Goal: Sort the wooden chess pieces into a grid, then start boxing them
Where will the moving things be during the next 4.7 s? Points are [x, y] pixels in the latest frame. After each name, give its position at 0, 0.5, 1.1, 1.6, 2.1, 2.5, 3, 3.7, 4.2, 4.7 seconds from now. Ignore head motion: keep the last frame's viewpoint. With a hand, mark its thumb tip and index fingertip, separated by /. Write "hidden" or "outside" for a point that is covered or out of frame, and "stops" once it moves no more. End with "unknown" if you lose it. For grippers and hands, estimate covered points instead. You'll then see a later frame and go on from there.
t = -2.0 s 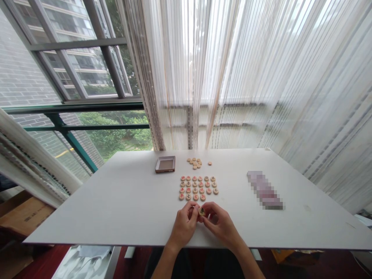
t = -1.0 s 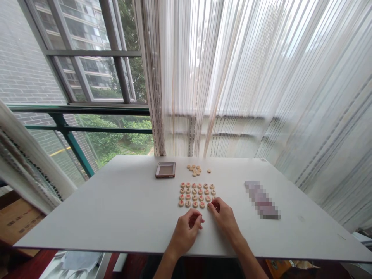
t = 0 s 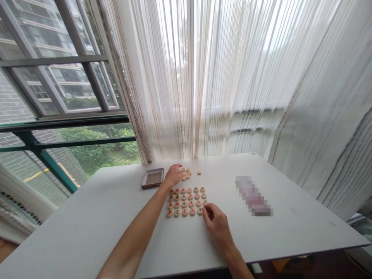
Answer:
round wooden chess piece with dark character: [179, 172] [180, 173] [176, 171] [191, 207] [193, 223] [193, 224] [195, 226] [194, 223] stops
left hand: [184, 169]/[183, 165] [182, 174]/[181, 170] [179, 172]/[178, 168] [194, 210]/[195, 204] [194, 225]/[195, 221] [197, 229]/[197, 221] [194, 225]/[193, 220] stops
right hand: [204, 207]/[203, 211] [204, 207]/[203, 212] [205, 205]/[204, 209] [204, 206]/[203, 205] [197, 223]/[194, 219] [196, 225]/[194, 221] [197, 228]/[192, 222] [195, 228]/[193, 220] [196, 228]/[192, 219] [197, 225]/[193, 216]

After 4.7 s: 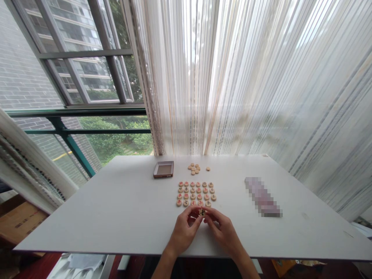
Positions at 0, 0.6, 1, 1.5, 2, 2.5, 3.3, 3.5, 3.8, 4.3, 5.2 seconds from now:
left hand: [203, 215]/[204, 209] [204, 218]/[205, 211] [206, 221]/[207, 216] [208, 222]/[207, 217] [206, 221]/[205, 214] [204, 217]/[205, 211] [206, 217]/[202, 216] [204, 215]/[202, 216] [200, 212]/[202, 214] [203, 215]/[204, 212] [206, 219]/[206, 213]
right hand: [206, 216]/[201, 207] [205, 216]/[202, 210] [204, 217]/[203, 217] [206, 214]/[204, 217] [207, 215]/[204, 215] [206, 217]/[203, 211] [205, 223]/[201, 216] [205, 222]/[201, 216] [205, 221]/[201, 214] [205, 218]/[201, 209] [205, 216]/[203, 212]

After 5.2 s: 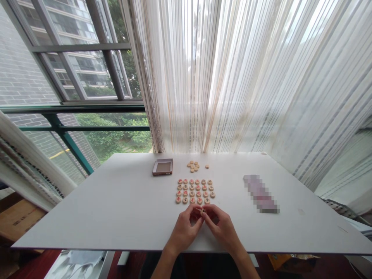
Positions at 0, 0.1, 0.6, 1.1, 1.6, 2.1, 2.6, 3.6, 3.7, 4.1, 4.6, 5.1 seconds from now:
left hand: [205, 216]/[205, 210] [206, 217]/[205, 211] [205, 218]/[205, 212] [203, 214]/[204, 209] [204, 213]/[201, 213] [199, 208]/[201, 212] [202, 211]/[203, 209] [207, 218]/[206, 212] [206, 218]/[205, 212] [204, 215]/[204, 210] [200, 210]/[201, 212] [204, 214]/[204, 209]

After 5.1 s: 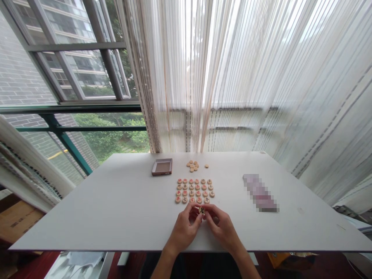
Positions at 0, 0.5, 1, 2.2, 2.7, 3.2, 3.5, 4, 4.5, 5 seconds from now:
round wooden chess piece with dark character: [201, 211] [202, 213] [200, 213] [211, 205] [216, 203] [216, 202] [215, 203] [214, 203] stops
left hand: [203, 214]/[203, 208] [206, 218]/[205, 212] [204, 213]/[202, 212] [201, 211]/[202, 210] [201, 212]/[202, 211] [202, 212]/[203, 212] [202, 212]/[203, 212] [200, 201]/[201, 200] [191, 166]/[191, 165] [193, 168]/[192, 165]
right hand: [205, 213]/[201, 207] [204, 213]/[203, 212] [204, 218]/[200, 211] [213, 204]/[212, 204] [217, 204]/[214, 201] [217, 201]/[214, 200] [217, 199]/[215, 200] [215, 203]/[213, 201] [214, 202]/[213, 202] [216, 201]/[216, 199]

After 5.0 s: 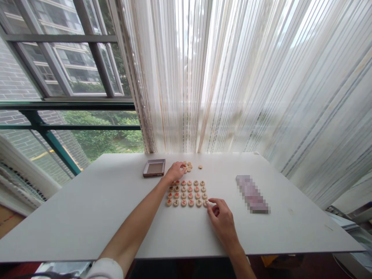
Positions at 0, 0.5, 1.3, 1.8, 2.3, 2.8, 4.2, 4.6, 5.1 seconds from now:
left hand: [186, 169]/[185, 165] [186, 171]/[184, 167] [194, 177]/[193, 173] [197, 177]/[197, 174] [196, 176]/[196, 172] [196, 172]/[195, 168] [195, 218]/[197, 209] stops
right hand: [208, 203]/[208, 201] [210, 203]/[208, 203] [209, 203]/[208, 203] [209, 203]/[208, 204] [209, 204]/[207, 204] [209, 204]/[207, 204] [197, 218]/[195, 213] stops

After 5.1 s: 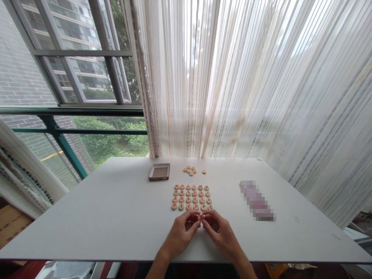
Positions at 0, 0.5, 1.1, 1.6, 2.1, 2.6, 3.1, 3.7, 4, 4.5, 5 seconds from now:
left hand: [202, 222]/[202, 215] [203, 222]/[204, 216] [204, 226]/[205, 222] [203, 225]/[204, 219] [202, 223]/[203, 216] [202, 219]/[201, 220] [199, 218]/[202, 217] [203, 225]/[203, 218] [204, 227]/[202, 220] [204, 230]/[204, 224] [205, 227]/[204, 224]
right hand: [204, 221]/[202, 216] [203, 220]/[201, 217] [202, 219]/[203, 223] [204, 220]/[202, 221] [203, 223]/[202, 218] [201, 228]/[200, 221] [201, 225]/[200, 221] [203, 222]/[201, 220] [202, 222]/[201, 222] [201, 223]/[203, 226] [203, 221]/[203, 224]

